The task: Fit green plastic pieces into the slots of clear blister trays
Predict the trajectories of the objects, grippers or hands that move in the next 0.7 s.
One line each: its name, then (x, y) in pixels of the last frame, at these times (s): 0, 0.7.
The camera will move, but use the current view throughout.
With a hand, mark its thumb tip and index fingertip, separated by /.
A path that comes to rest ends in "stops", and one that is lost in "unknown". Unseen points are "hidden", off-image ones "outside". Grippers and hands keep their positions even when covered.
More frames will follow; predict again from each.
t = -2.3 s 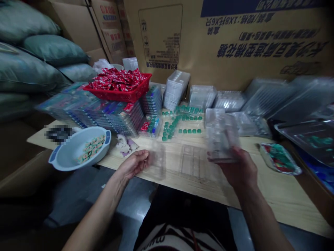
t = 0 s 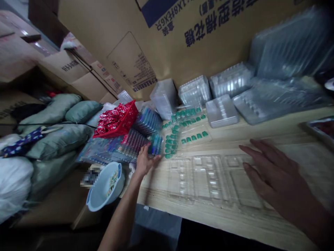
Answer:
right hand: (248, 165)/(241, 150) (206, 168)/(193, 152)

